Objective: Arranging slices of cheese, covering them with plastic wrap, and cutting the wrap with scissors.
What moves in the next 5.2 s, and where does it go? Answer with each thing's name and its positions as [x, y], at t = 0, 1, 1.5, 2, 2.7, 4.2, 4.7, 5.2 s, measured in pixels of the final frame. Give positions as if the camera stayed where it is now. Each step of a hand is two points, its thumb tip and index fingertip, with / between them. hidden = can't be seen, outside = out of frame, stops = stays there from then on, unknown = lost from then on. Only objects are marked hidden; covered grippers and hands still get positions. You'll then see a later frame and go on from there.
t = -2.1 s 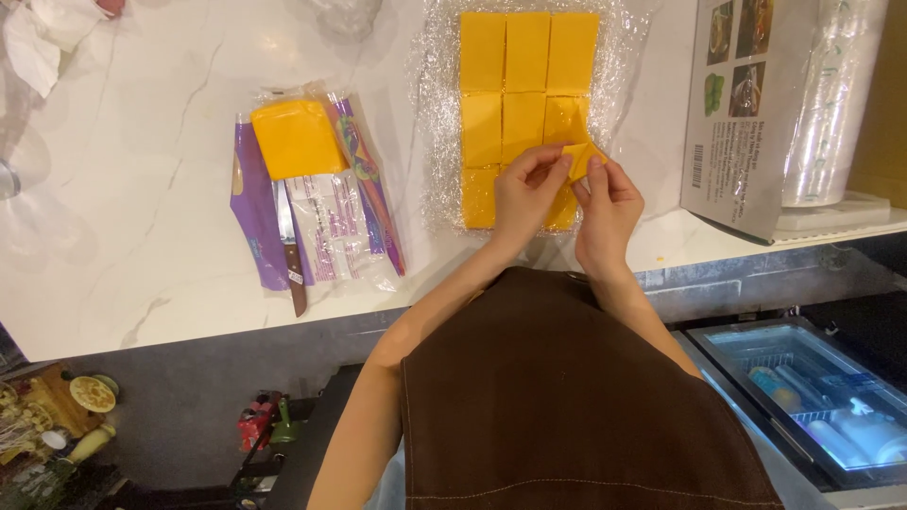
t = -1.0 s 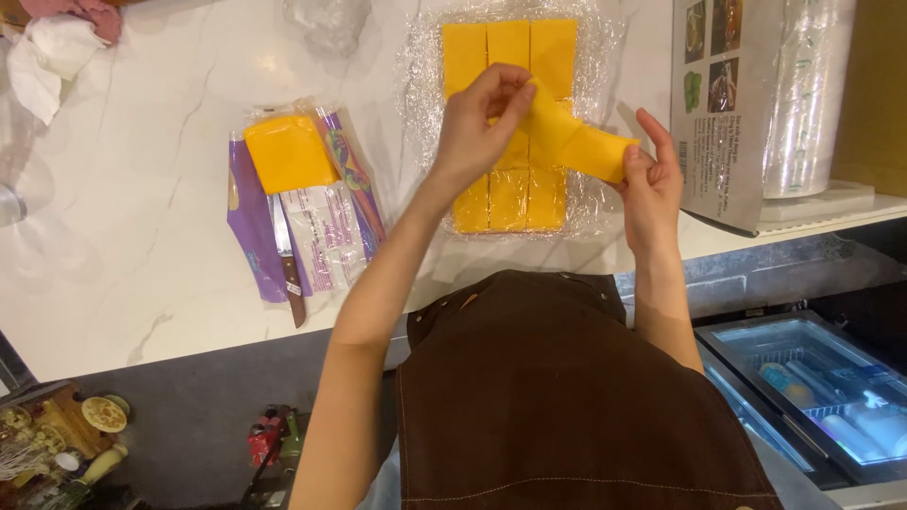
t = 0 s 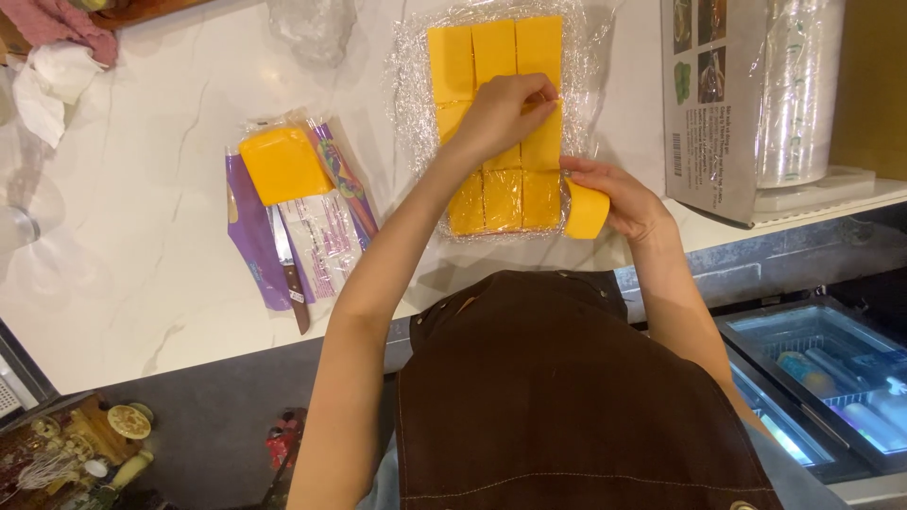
small stack of cheese slices: [585, 211] [593, 178] [541, 139] [542, 139] [545, 135] [545, 154] [557, 156] [512, 235]
orange cheese slice: hidden hidden hidden hidden hidden [525, 149] [503, 147] [445, 214]
left hand: [551, 106]/[546, 99] [551, 161]/[555, 147] [541, 177]/[530, 144] [532, 176]/[531, 152] [537, 179]/[535, 153] [531, 167]/[527, 166] [484, 149]/[487, 136] [437, 210]/[440, 199]
right hand: [575, 174]/[552, 165] [607, 178]/[632, 126] [545, 184]/[551, 139] [545, 179]/[548, 152] [551, 178]/[552, 152] [559, 166]/[579, 128] [574, 162]/[584, 125] [523, 240]/[495, 177]

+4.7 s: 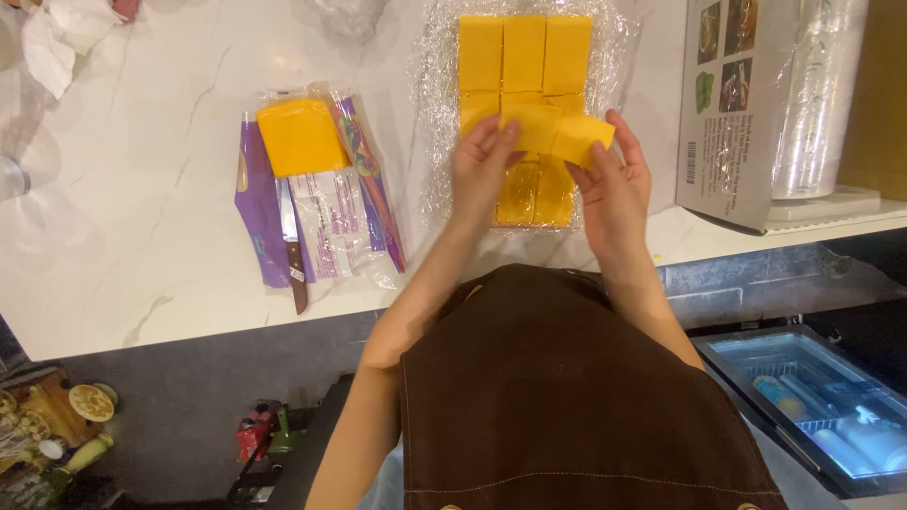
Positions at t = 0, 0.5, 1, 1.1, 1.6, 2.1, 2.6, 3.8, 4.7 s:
small stack of cheese slices: [582, 140] [530, 217] [495, 262] [491, 269] [521, 253] [505, 252] [516, 240] [552, 234] [563, 160]
orange cheese slice: [529, 129] [456, 230] [466, 219] [466, 213] [474, 237] [472, 212] [468, 210] [470, 194] [470, 194]
left hand: [511, 128]/[514, 117] [463, 180]/[465, 171] [481, 164]/[479, 151] [481, 166]/[479, 150] [489, 201]/[490, 193] [486, 171]/[483, 159] [485, 166]/[475, 149] [508, 219]/[489, 164] [501, 154]/[477, 96]
right hand: [600, 146]/[610, 112] [540, 223]/[518, 158] [504, 252]/[485, 215] [498, 263]/[475, 219] [530, 250]/[517, 184] [511, 232]/[485, 213] [524, 217]/[500, 211] [570, 212]/[543, 194] [582, 159]/[570, 136]

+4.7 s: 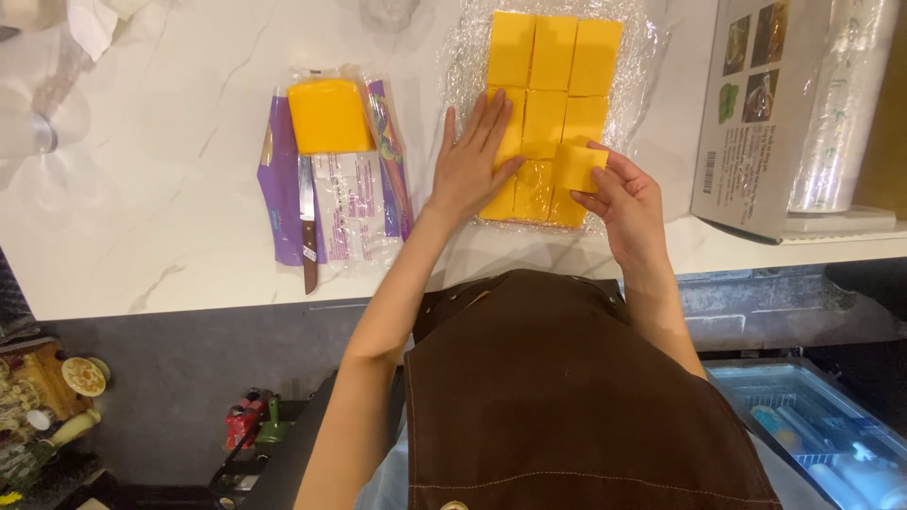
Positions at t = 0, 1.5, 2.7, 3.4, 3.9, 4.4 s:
left hand: [519, 158]/[502, 101] [569, 180]/[566, 147] [576, 182]/[576, 156] [569, 177]/[577, 159] stops
right hand: [599, 169]/[588, 147] [579, 186]/[575, 153] [588, 174]/[581, 153] [582, 177]/[581, 152] [590, 172]/[582, 152] [591, 169]/[583, 149]

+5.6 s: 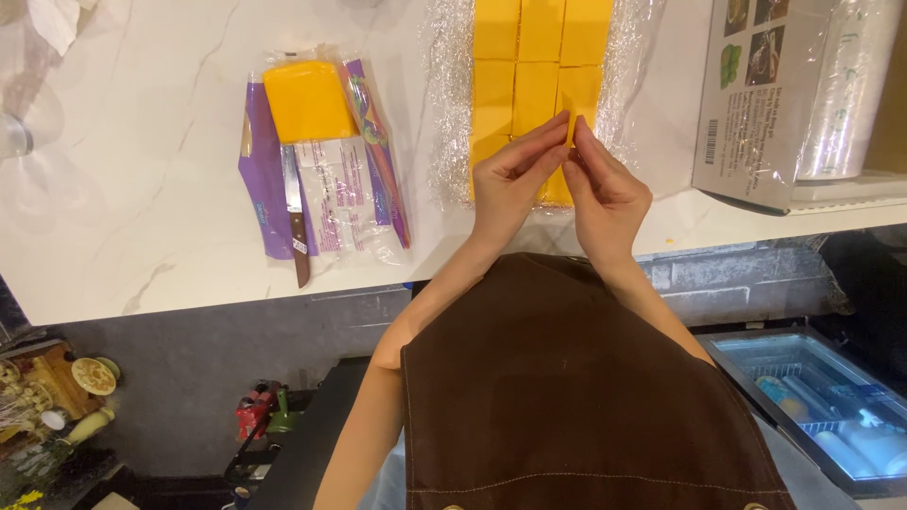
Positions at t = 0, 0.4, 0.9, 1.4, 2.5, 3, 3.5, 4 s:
left hand: [559, 154]/[562, 128] [556, 151]/[561, 125] [560, 153]/[564, 127] [557, 149]/[564, 127] [565, 157]/[568, 128] [570, 170]/[576, 139] [571, 174]/[575, 143] [566, 166]/[572, 145]
right hand: [569, 165]/[581, 129] [567, 164]/[582, 123] [568, 161]/[581, 123] [564, 164]/[579, 122] [578, 161]/[590, 124] stops

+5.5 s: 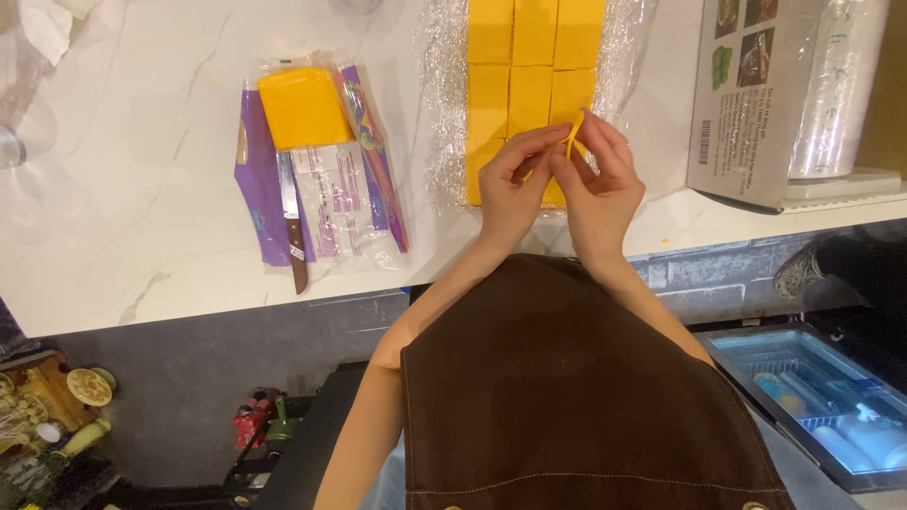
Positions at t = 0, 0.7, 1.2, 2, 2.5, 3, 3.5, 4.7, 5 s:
small stack of cheese slices: [574, 133] [590, 126] [606, 167] [568, 226] [581, 215] [589, 224] [619, 168] [612, 164] [609, 159]
orange cheese slice: hidden [542, 124] [541, 158] [554, 172] [553, 168] [560, 171] stops
left hand: [554, 152]/[561, 132] [514, 120]/[522, 108] [497, 119]/[503, 113] [525, 135]/[526, 127] [524, 134]/[517, 124] [529, 185]/[537, 146] [529, 201]/[532, 152] [526, 195]/[532, 178] [549, 190]/[553, 135]
right hand: [556, 159]/[578, 115] [620, 129]/[605, 123] [620, 145]/[627, 101] [559, 196]/[540, 188] [571, 186]/[551, 190] [584, 192]/[553, 189] [639, 165]/[641, 133] [638, 160]/[633, 137] [633, 158]/[628, 136]

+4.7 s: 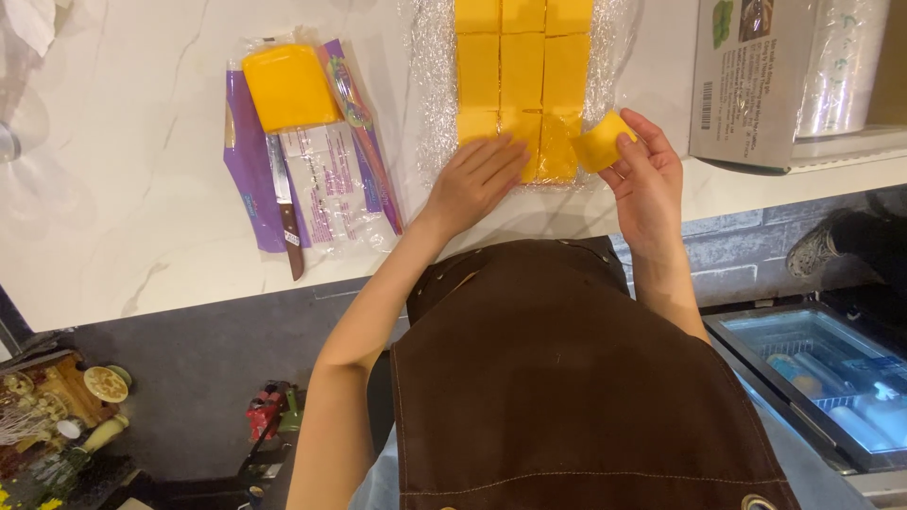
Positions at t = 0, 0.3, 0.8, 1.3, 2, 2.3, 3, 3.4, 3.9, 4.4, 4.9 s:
small stack of cheese slices: [602, 143] [599, 138] [580, 127] [568, 134] [567, 130] [568, 125] [568, 122] [566, 130] [568, 128] [567, 131] [571, 120]
left hand: [516, 180]/[521, 162] [541, 173]/[542, 117] [565, 139]/[567, 108] [555, 135]/[567, 119] [553, 135]/[564, 121] [556, 138]/[566, 127] [554, 138]/[564, 126] [555, 135]/[563, 124] [556, 135]/[562, 123] [556, 135]/[561, 124] [568, 138]/[564, 116]
right hand: [628, 136]/[623, 114] [623, 135]/[618, 112] [581, 147]/[586, 123] [575, 145]/[579, 122] [572, 143]/[574, 125] [570, 144]/[574, 122] [567, 145]/[572, 122] [576, 141]/[579, 118] [576, 137]/[583, 117] [575, 138]/[595, 105] [579, 137]/[609, 99]

